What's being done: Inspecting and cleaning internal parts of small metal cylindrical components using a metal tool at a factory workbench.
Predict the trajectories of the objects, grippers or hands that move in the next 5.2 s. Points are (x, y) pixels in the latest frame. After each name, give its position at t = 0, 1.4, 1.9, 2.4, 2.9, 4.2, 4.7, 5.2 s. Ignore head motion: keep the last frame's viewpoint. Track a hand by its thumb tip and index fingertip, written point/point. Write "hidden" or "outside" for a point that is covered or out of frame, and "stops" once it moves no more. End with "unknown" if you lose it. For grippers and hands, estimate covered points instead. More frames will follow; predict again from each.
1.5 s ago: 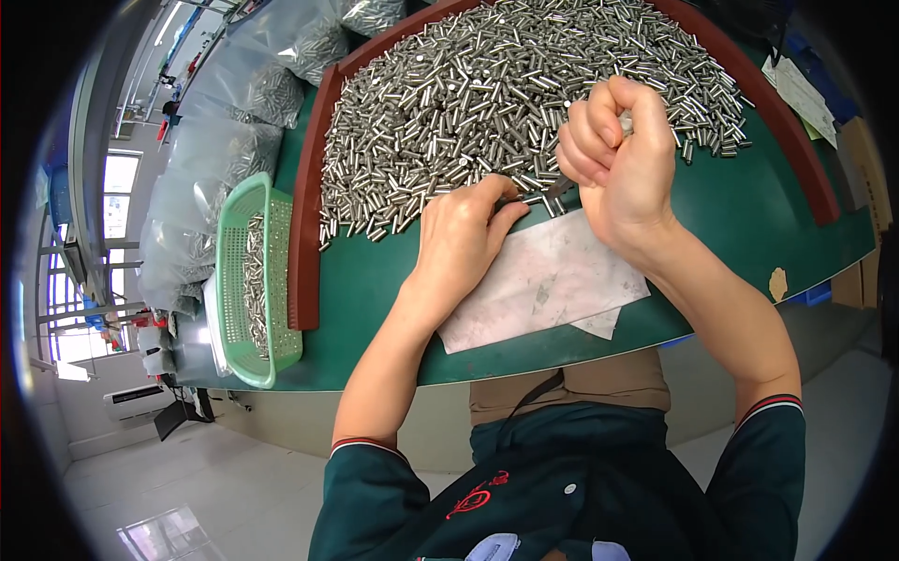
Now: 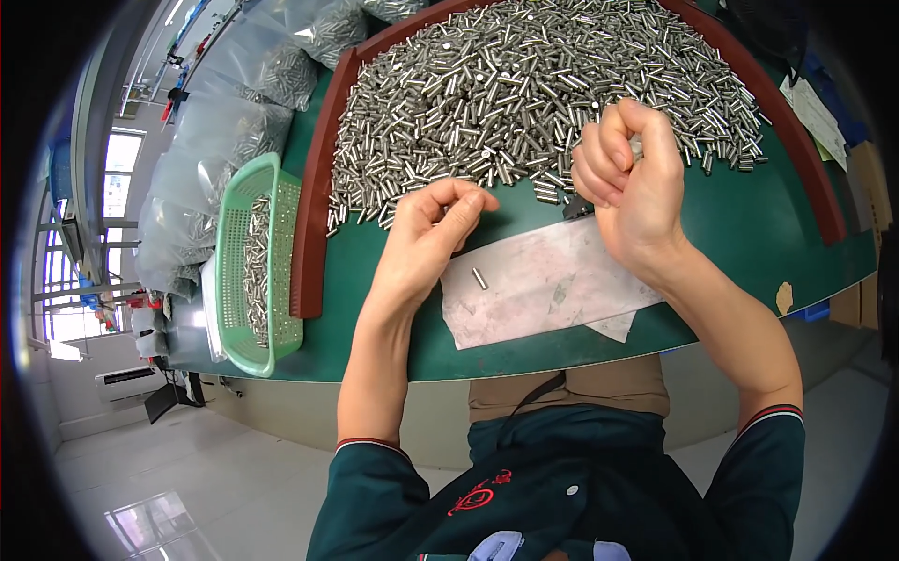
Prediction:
metal hand tool: (579, 206) (543, 256) (543, 251) (530, 258) (573, 204) hidden hidden hidden
small steel cylinder: (479, 278) hidden (527, 258) (523, 258) (476, 226) hidden hidden hidden
small steel cylinder: hidden hidden hidden hidden hidden (525, 201) (500, 195) (472, 189)
right hand: (620, 110)/(627, 161) (574, 162)/(582, 227) (573, 166)/(582, 230) (553, 188)/(563, 247) (602, 123)/(602, 191) (599, 196)/(609, 215) (596, 188)/(604, 208) (605, 174)/(611, 206)

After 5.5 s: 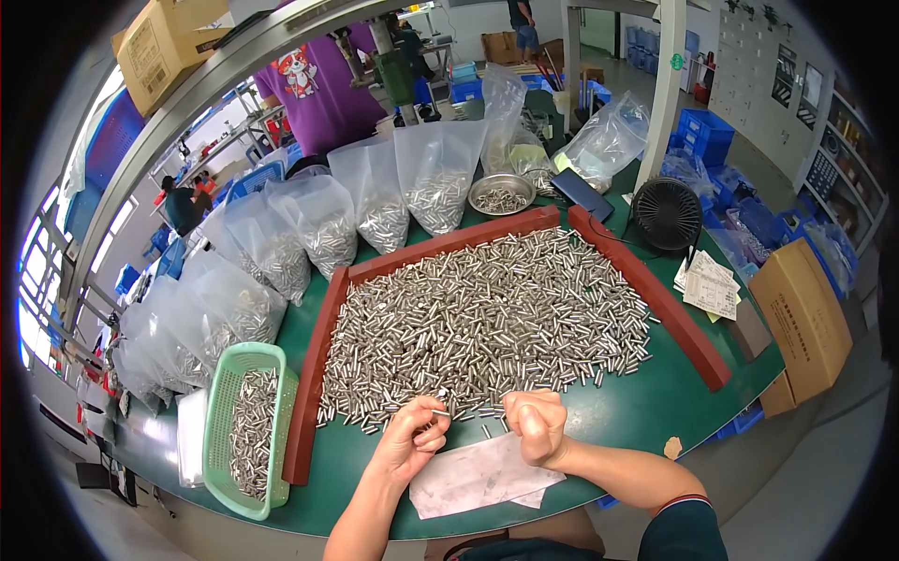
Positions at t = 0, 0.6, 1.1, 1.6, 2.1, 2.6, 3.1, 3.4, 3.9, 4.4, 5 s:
metal hand tool: (504, 422) hidden hidden (495, 421) (488, 444) (482, 445) (483, 444) (477, 446) (495, 431) (515, 410) (503, 425)
small steel cylinder: (441, 414) (461, 413) (462, 419) (467, 435) (472, 451) (475, 448) (475, 448) (475, 452) (470, 442) hidden hidden
left hand: (426, 415)/(433, 409) (449, 419)/(459, 407) (456, 422)/(467, 418) (468, 446)/(466, 444) (472, 455)/(465, 451) (467, 456)/(459, 453) (467, 456)/(458, 454) (468, 455)/(461, 455) (464, 443)/(459, 446) (450, 417)/(457, 427) (469, 439)/(466, 436)
right hand: (516, 413)/(522, 429) (521, 410)/(524, 429) (528, 404)/(530, 426) (535, 380)/(534, 418) (511, 395)/(518, 428) (507, 393)/(510, 430) (506, 392)/(509, 429) (494, 411)/(501, 442) (523, 381)/(527, 414) (555, 349)/(553, 384) (532, 372)/(535, 401)

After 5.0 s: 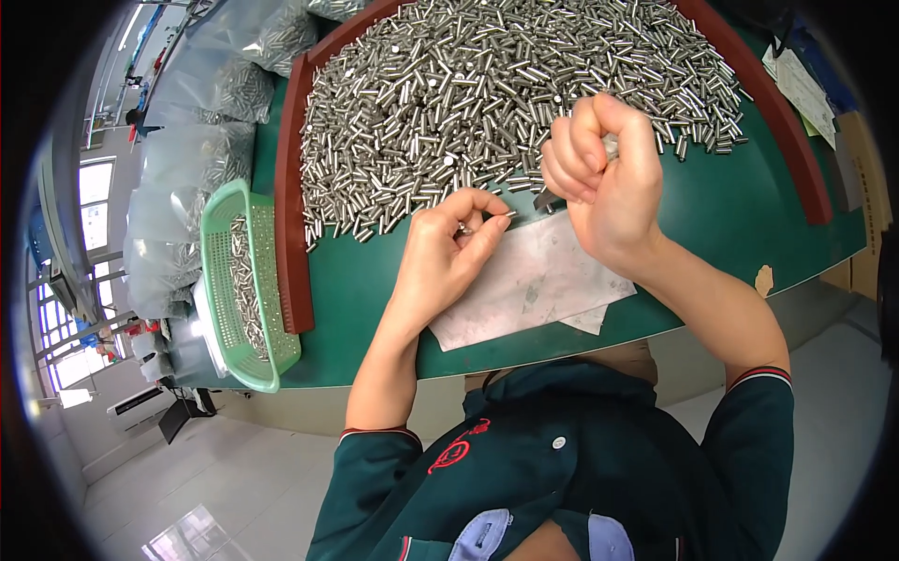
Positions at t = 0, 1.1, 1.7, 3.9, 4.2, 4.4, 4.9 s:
metal hand tool: (548, 198) (540, 230) (531, 233) (550, 227) (545, 228) (545, 229) (532, 235)
small steel cylinder: (506, 216) (521, 235) (520, 235) hidden hidden hidden hidden
left hand: (497, 222)/(493, 218) (507, 246)/(499, 247) (506, 241)/(497, 244) (512, 245)/(508, 242) (512, 246)/(506, 244) stops
right hand: (591, 108)/(600, 160) (558, 145)/(574, 199) (552, 156)/(565, 214) (563, 146)/(579, 198) (564, 138)/(580, 199) (563, 137)/(580, 199) (549, 187)/(563, 231)

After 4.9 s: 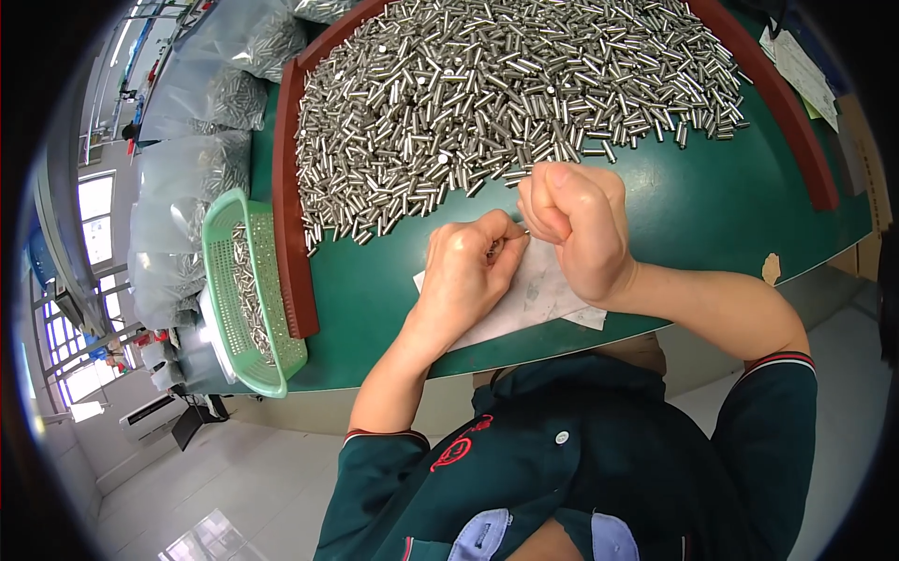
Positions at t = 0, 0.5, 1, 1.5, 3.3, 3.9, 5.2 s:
metal hand tool: (531, 231) (551, 208) (552, 189) (548, 194) hidden (545, 223) (548, 203)
small steel cylinder: (523, 231) (520, 232) (421, 189) hidden hidden hidden hidden
small steel cylinder: hidden hidden (474, 188) (474, 187) (527, 227) (529, 228) hidden
left hand: (514, 241)/(505, 245) (511, 240)/(501, 238) (405, 189)/(428, 169) (457, 192)/(453, 199) (514, 239)/(506, 238) (517, 240)/(510, 239) (475, 184)/(467, 183)
right hand: (546, 182)/(562, 226) (576, 112)/(592, 173) (590, 96)/(606, 152) (584, 99)/(600, 154) unknown

